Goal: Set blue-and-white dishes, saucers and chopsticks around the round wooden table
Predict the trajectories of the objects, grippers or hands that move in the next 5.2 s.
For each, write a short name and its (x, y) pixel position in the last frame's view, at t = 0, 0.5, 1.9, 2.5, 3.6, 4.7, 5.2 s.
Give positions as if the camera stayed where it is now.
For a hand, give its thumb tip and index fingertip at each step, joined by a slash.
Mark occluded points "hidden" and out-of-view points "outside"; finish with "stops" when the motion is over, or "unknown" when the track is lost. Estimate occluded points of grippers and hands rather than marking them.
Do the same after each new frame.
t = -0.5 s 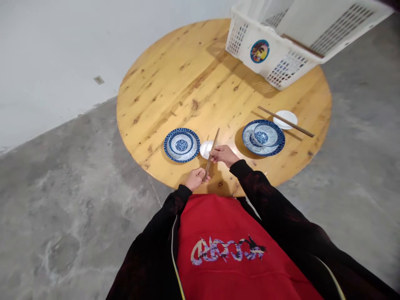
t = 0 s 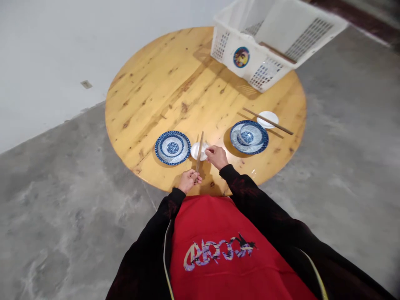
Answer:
left hand: (200, 173)/(199, 177) (203, 170)/(201, 174) (203, 171)/(203, 177) (201, 173)/(203, 178) (205, 173)/(204, 176) (200, 168)/(202, 165) (202, 168)/(204, 164)
right hand: (207, 152)/(206, 153) (209, 152)/(208, 155) (216, 154)/(214, 154) (214, 155)/(212, 155) (215, 156)/(214, 156) (206, 168)/(203, 169) (204, 168)/(200, 166)

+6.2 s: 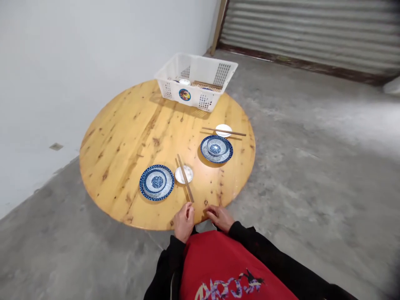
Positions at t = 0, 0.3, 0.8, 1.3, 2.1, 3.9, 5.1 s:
left hand: (191, 208)/(193, 204) (204, 209)/(205, 205) (272, 203)/(272, 204) (293, 177)/(290, 178) (284, 126)/(282, 127) (208, 93)/(204, 95) unknown
right hand: (207, 212)/(204, 214) (215, 210)/(212, 211) (285, 199)/(274, 199) (308, 180)/(296, 182) (288, 127)/(280, 134) (214, 77)/(214, 80) (208, 85)/(210, 88)

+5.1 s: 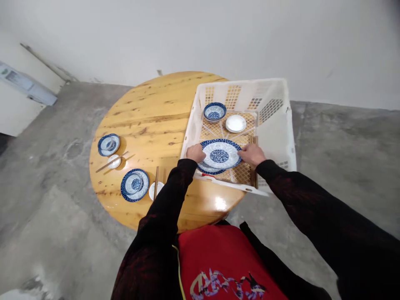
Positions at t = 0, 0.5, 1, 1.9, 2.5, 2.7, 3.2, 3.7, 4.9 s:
blue-and-white patterned plate: (219, 155) (215, 168) (208, 192) (85, 294) (59, 244) (58, 228) (49, 202) (43, 185) (91, 125)

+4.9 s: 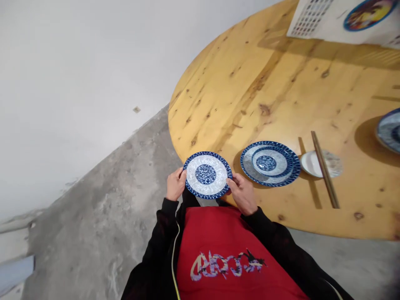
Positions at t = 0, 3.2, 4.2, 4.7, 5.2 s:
blue-and-white patterned plate: (206, 175) (199, 114) (198, 115) (200, 113) (202, 116)
left hand: (186, 171)/(189, 174) (193, 106)/(187, 108) (192, 107)/(186, 107) (195, 105)/(188, 105) unknown
right hand: (226, 178)/(224, 178) (200, 131)/(198, 130) (198, 130)/(197, 130) (199, 129)/(199, 129) (199, 127)/(199, 130)

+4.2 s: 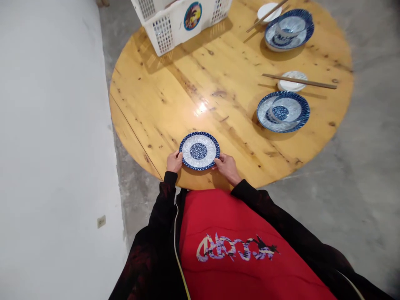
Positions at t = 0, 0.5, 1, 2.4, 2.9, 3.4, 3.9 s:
right hand: (214, 160)/(212, 160) (213, 157)/(213, 158) (212, 156)/(213, 158) (223, 184)/(225, 188) (334, 215)/(324, 212) outside/(379, 178) outside

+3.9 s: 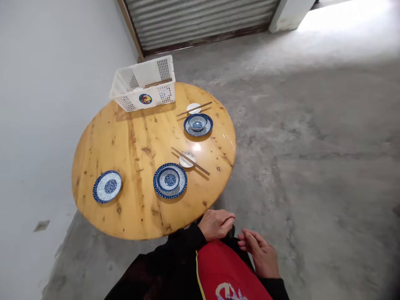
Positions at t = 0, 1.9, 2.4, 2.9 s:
left hand: (232, 218)/(236, 218) (268, 83)/(270, 83) (243, 70)/(245, 72) (215, 68)/(217, 70)

